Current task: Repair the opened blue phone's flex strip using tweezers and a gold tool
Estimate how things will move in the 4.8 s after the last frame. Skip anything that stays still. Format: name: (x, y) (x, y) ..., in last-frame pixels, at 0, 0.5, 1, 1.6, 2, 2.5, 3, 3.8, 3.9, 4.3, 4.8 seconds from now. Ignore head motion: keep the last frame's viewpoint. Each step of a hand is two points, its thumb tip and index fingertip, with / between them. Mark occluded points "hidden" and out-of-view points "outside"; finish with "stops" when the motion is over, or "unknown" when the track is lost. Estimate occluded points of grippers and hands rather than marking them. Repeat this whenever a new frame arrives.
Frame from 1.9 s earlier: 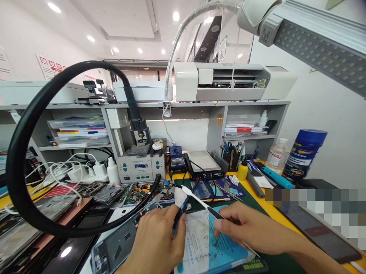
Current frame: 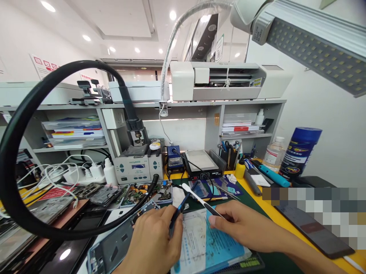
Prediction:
opened blue phone frame: (178, 212) (178, 212) (179, 211) (178, 211) (176, 213) (174, 210) (173, 207) (189, 205) (190, 205) (188, 205) (188, 202)
white toothbrush: (208, 207) (208, 206) (208, 207) (209, 204) (210, 209) (207, 202) (207, 201) (217, 192) (214, 191) (213, 193) (207, 179)
left hand: (177, 214)/(175, 227) (178, 214)/(175, 227) (178, 214)/(175, 227) (176, 214)/(173, 229) (176, 212)/(173, 227) (174, 211)/(174, 220) (178, 208)/(171, 223) (191, 203)/(187, 217) (190, 203)/(189, 217) (188, 204)/(187, 219) (186, 204)/(187, 215)
right hand: (208, 218)/(231, 226) (209, 216)/(222, 233) (208, 218)/(221, 235) (209, 210)/(218, 227) (211, 218)/(220, 241) (213, 201)/(216, 222) (215, 197)/(224, 219) (219, 183)/(237, 201) (218, 183)/(232, 199) (218, 185)/(225, 193) (223, 170)/(223, 171)

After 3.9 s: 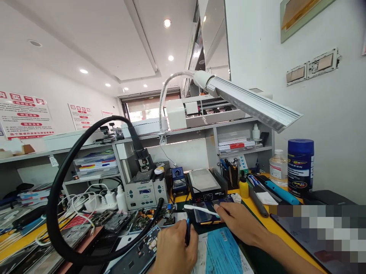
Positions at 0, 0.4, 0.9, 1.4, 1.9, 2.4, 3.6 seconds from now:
white toothbrush: (210, 212) (209, 214) (204, 200) (203, 204) (203, 201) stops
right hand: (214, 204)/(228, 221) (212, 207)/(221, 215) (216, 190)/(217, 192) (215, 194)/(213, 195) stops

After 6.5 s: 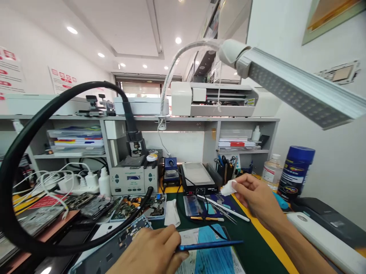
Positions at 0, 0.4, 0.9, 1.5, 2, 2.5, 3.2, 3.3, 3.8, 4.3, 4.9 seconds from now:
opened blue phone frame: (203, 245) (197, 241) (189, 248) (187, 246) (195, 244) (195, 249) (185, 245) (182, 246) (190, 242) (193, 243) (200, 251)
small crumpled white wipe: (228, 188) (211, 234) (197, 246) (196, 243) (209, 233) (213, 249) (196, 245) (191, 247) (207, 240) (210, 240) (226, 190)
left hand: (178, 254)/(175, 260) (182, 255)/(177, 257) (184, 261)/(179, 261) (183, 253)/(177, 254) (184, 257)/(178, 257) (184, 260)/(177, 260) (182, 253)/(176, 257) (182, 252)/(176, 258) (184, 253)/(177, 257) (184, 255)/(179, 257) outside/(177, 265)
right hand: (230, 182)/(231, 188) (212, 232)/(208, 236) (196, 247)/(188, 256) (194, 245)/(188, 250) (206, 232)/(202, 237) (206, 240)/(203, 245) (197, 242)/(189, 247) (194, 245)/(185, 251) (205, 238)/(198, 245) (211, 235)/(205, 241) (238, 188)/(235, 181)

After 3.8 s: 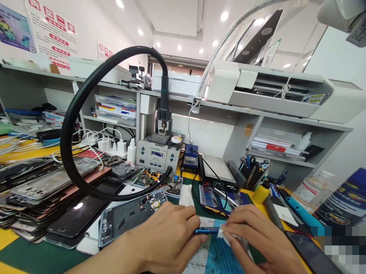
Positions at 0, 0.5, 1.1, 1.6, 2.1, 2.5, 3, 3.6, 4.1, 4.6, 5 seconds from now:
opened blue phone frame: (209, 230) (212, 232) (218, 242) (220, 248) (219, 250) (220, 250) (217, 241) (216, 240) (210, 239) (211, 235) (210, 234)
small crumpled white wipe: (225, 234) (228, 236) (248, 193) stops
metal tweezers: (244, 214) (244, 214) (244, 214) (244, 214) (244, 214) (242, 209) (263, 184) (251, 190) (247, 218) (242, 223) (238, 224)
left hand: (202, 237)/(193, 238) (202, 240)/(196, 239) (190, 256)/(192, 245) (191, 271)/(193, 240) outside/(196, 243) (185, 260)/(199, 235) (186, 255)/(197, 228) (189, 257)/(200, 228) (193, 263)/(203, 237) (199, 246)/(206, 250) (200, 246)/(209, 248)
right hand: (231, 233)/(223, 238) (238, 233)/(231, 237) (267, 195)/(264, 187) (243, 212)/(246, 214) (248, 212)/(247, 213) (243, 214)/(246, 221) (261, 188)/(265, 192) (252, 195)/(249, 192) (223, 223)/(229, 239) (220, 232)/(231, 255) (217, 235)/(225, 256)

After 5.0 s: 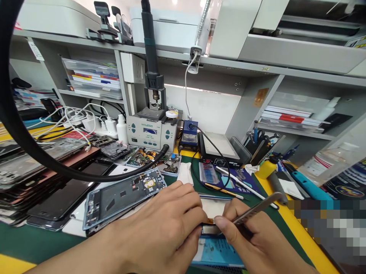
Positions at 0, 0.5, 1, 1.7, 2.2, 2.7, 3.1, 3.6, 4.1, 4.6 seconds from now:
opened blue phone frame: (210, 215) (212, 217) (218, 211) (233, 226) (237, 228) (239, 228) (238, 232) stops
metal tweezers: (250, 212) (246, 217) (244, 198) (238, 203) stops
left hand: (198, 229)/(208, 230) (200, 228)/(205, 233) (256, 225)/(259, 212) (240, 219)/(236, 218) (239, 221)/(236, 219) (243, 222)/(239, 220) (237, 223)/(234, 223) (238, 225)/(238, 226) (236, 221)/(232, 227) (236, 222)/(234, 227)
right hand: (218, 216)/(227, 237) (216, 220)/(226, 242) (212, 221)/(225, 246) (218, 226)/(218, 236) (219, 225)/(227, 242) (217, 228)/(228, 245) (213, 227)/(240, 248) (214, 225)/(235, 249) (216, 224)/(234, 252) (214, 222)/(237, 254)

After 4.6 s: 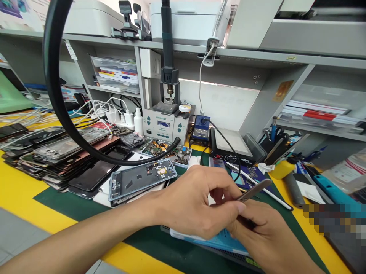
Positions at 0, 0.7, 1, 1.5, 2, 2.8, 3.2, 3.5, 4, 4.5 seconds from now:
opened blue phone frame: (241, 219) (237, 222) (237, 222) (238, 222) (238, 224) (247, 215) (249, 219) stops
metal tweezers: (248, 196) (243, 196) (240, 195) (241, 194) (241, 195) (253, 191) (251, 194) stops
left hand: (243, 209)/(240, 212) (235, 210)/(235, 215) (236, 210)/(232, 215) (243, 207)/(241, 212) (242, 207)/(240, 214) (245, 205)/(251, 202) (246, 208)/(245, 212) (245, 207)/(243, 213) (245, 210)/(241, 214) (243, 209)/(240, 214)
right hand: (220, 208)/(241, 239) (218, 208)/(237, 236) (215, 207)/(231, 234) (217, 209)/(234, 238) (215, 211)/(220, 235) (227, 208)/(239, 231) (228, 212)/(231, 233) (227, 211)/(230, 232) (226, 213)/(232, 234) (226, 212)/(229, 234)

